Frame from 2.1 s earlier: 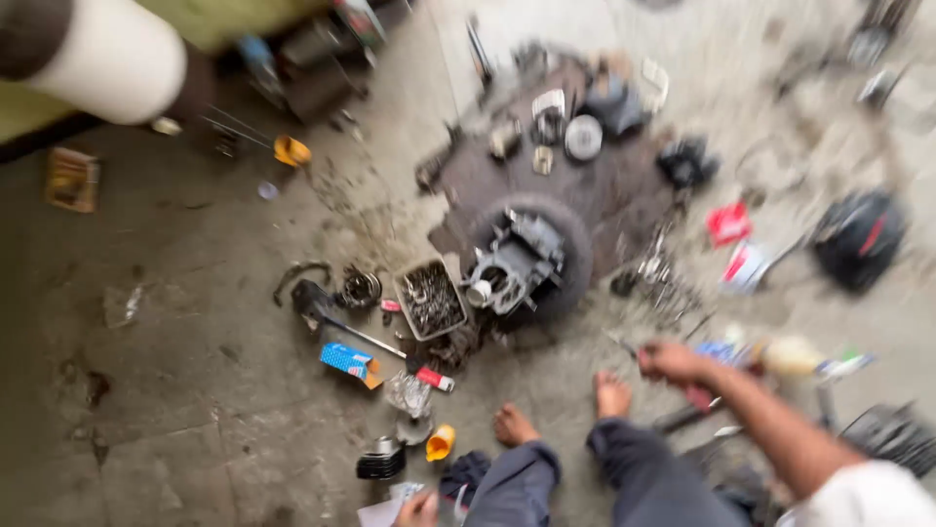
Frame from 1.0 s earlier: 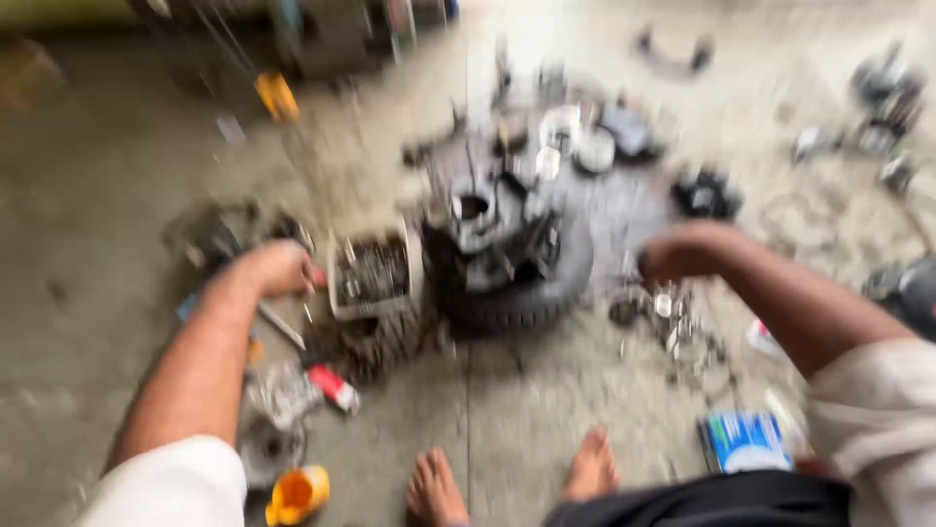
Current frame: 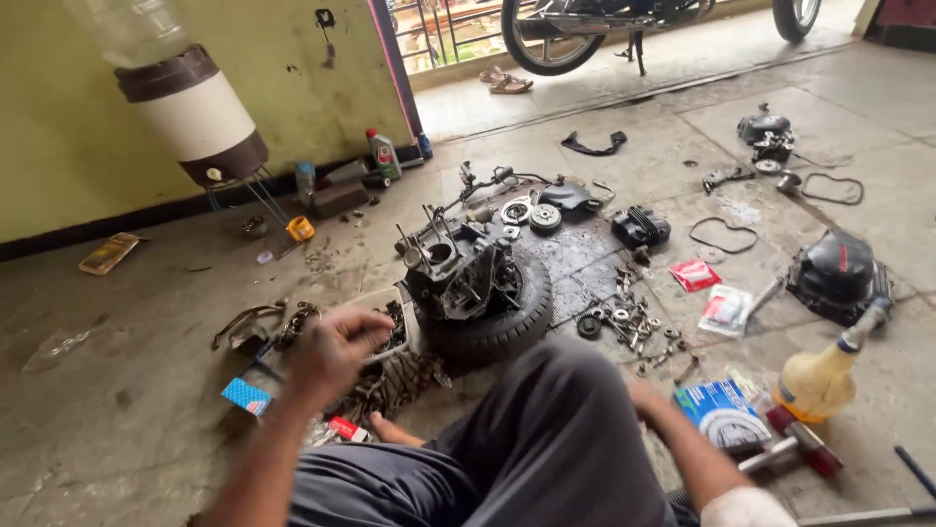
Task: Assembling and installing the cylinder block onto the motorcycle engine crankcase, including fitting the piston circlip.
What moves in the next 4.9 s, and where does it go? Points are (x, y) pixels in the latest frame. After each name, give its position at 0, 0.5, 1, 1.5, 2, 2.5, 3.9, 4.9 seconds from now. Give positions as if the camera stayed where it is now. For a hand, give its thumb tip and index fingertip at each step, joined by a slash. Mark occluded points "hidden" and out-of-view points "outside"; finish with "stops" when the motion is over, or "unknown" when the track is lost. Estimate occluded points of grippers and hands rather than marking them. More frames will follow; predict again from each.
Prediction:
silver piston: (414, 259) (414, 259) (414, 259) (414, 259) (418, 262) (431, 257) stops
left hand: (387, 331)/(388, 324) (417, 330)/(421, 323) (447, 322)/(435, 308) (414, 293)/(398, 274) (417, 280)/(417, 259) (427, 273)/(427, 259) (441, 268)/(433, 245) (438, 266)/(427, 246)
right hand: (606, 390)/(614, 402) (632, 422)/(638, 430) (460, 326)/(451, 317) (474, 323)/(470, 320) (489, 331)/(487, 330) (489, 306)/(485, 304) (445, 266)/(446, 265) (443, 266)/(443, 260)

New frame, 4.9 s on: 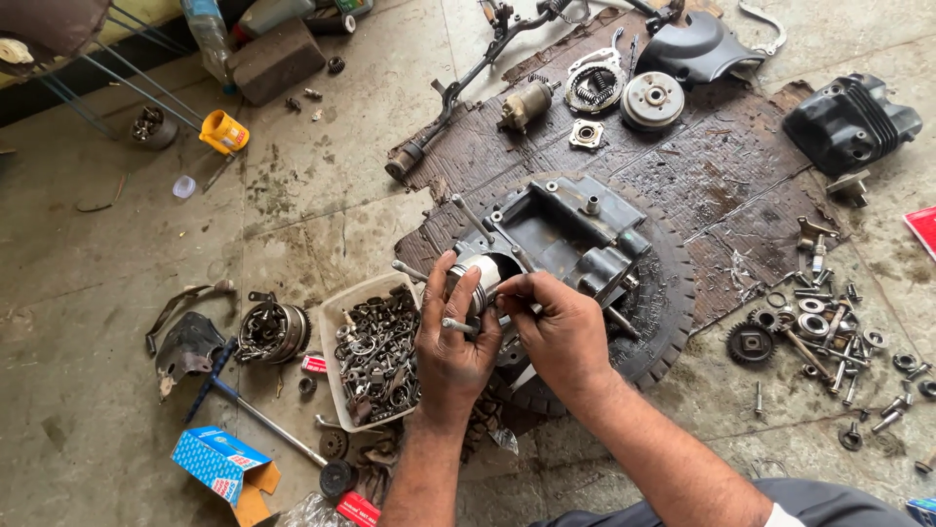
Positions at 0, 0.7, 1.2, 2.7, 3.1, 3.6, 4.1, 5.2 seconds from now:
silver piston: (474, 283) (470, 286) (460, 300) (445, 326) (450, 348) (470, 338) (504, 312) (535, 296)
red-handled needle-nose pliers: hidden hidden hidden hidden outside (680, 415) (584, 395) (570, 389)
left hand: (495, 304)/(470, 272) (496, 302)/(467, 274) (489, 302)/(464, 274) (479, 305)/(452, 280) (473, 322)/(452, 300) (481, 326)/(456, 301) (492, 326)/(466, 300) (507, 329)/(471, 298)
right hand: (506, 300)/(505, 287) (508, 297)/(508, 288) (554, 297)/(549, 287) outside outside (699, 478)/(675, 406) (601, 427)/(567, 392) (593, 419)/(556, 386)

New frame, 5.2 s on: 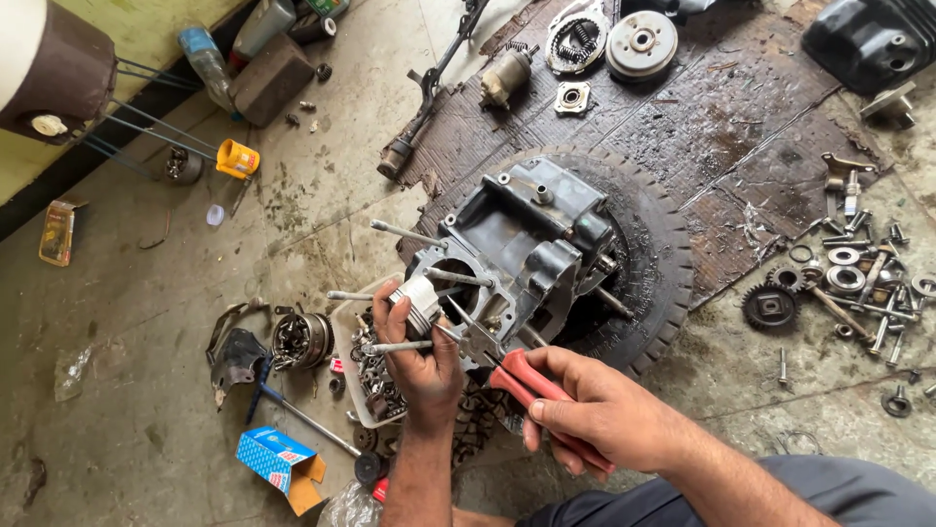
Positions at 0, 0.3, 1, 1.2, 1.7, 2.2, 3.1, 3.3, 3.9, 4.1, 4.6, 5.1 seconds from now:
right hand: (532, 406)/(507, 373) (529, 408)/(505, 376) (527, 409)/(506, 376) (525, 411)/(503, 376) (516, 422)/(497, 384) (521, 422)/(496, 385) (519, 421)/(496, 385) (518, 419)/(500, 385) (516, 431)/(493, 387) (516, 430)/(494, 387) (514, 428)/(496, 388) (521, 425)/(501, 381)

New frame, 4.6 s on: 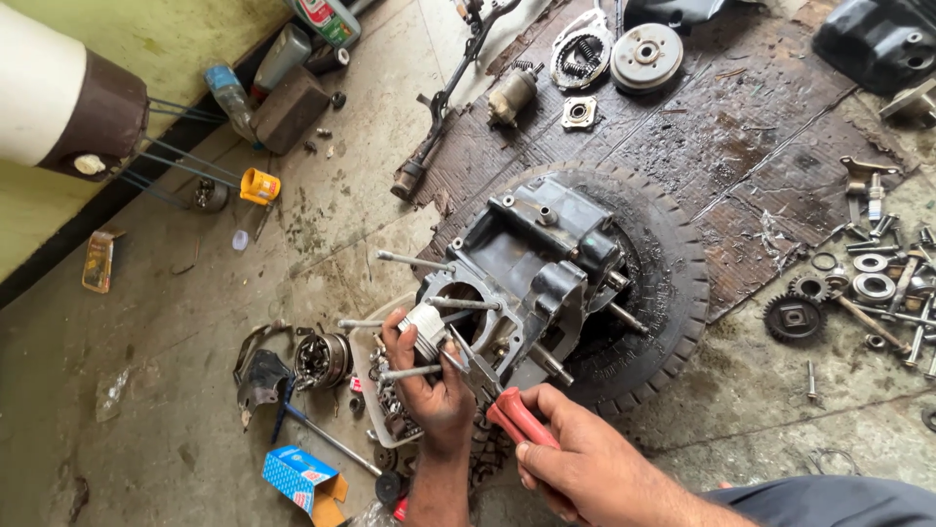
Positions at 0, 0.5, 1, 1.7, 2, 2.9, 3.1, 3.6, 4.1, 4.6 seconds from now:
silver piston: (424, 329) (427, 327) (427, 328) (433, 326) (432, 328) (426, 330) (427, 330) (431, 330) (436, 330) (443, 322)
right hand: (521, 456)/(504, 415) (529, 454)/(510, 408) (529, 452)/(513, 404) stops

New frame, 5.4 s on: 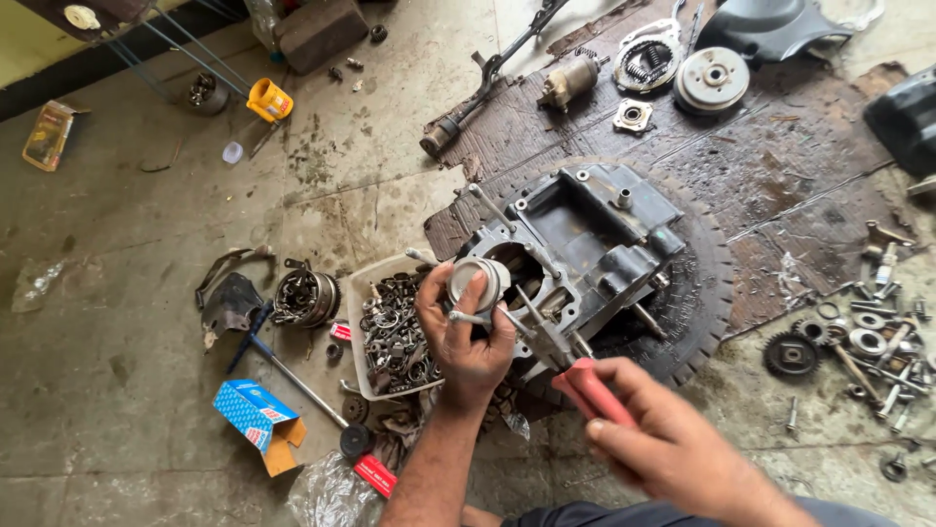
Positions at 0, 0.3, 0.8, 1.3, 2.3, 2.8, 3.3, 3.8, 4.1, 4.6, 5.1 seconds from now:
silver piston: (478, 283) (473, 287) (445, 324) (455, 351) stops
red-handled needle-nose pliers: (576, 381) (690, 389) (597, 494) (626, 451) hidden hidden hidden hidden hidden hidden hidden
left hand: (497, 305)/(481, 275) (495, 331)/(461, 280) (406, 404)/(383, 311) outside outside unknown
right hand: (590, 430)/(574, 370) (725, 447)/(685, 384) outside/(599, 479) (641, 483)/(618, 450) outside outside outside outside outside outside outside

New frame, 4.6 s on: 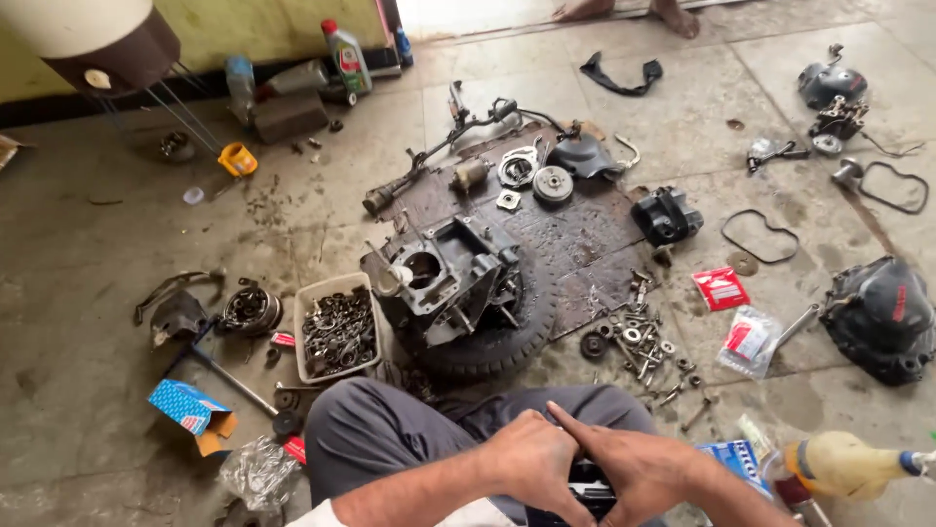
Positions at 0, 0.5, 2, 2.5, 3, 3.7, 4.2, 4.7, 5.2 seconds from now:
silver piston: (389, 278) (389, 278) (428, 261) hidden hidden hidden hidden hidden hidden
black finned cylinder block: (582, 490) (535, 458) (380, 190) (356, 214) (363, 217) (372, 219) (389, 222) (383, 220) (382, 218)
left hand: outside/(560, 468) (441, 399)/(433, 364) (435, 279)/(422, 260) (439, 283)/(424, 258) (430, 275)/(420, 262) (431, 278)/(422, 260) (425, 282)/(422, 271) stops
right hand: outside/(558, 398) (575, 486)/(566, 446) (449, 248)/(424, 167) (447, 271)/(379, 216) (458, 272)/(384, 225) (463, 272)/(393, 227) (446, 263)/(379, 227) (426, 257)/(386, 239) (426, 259)/(395, 243)

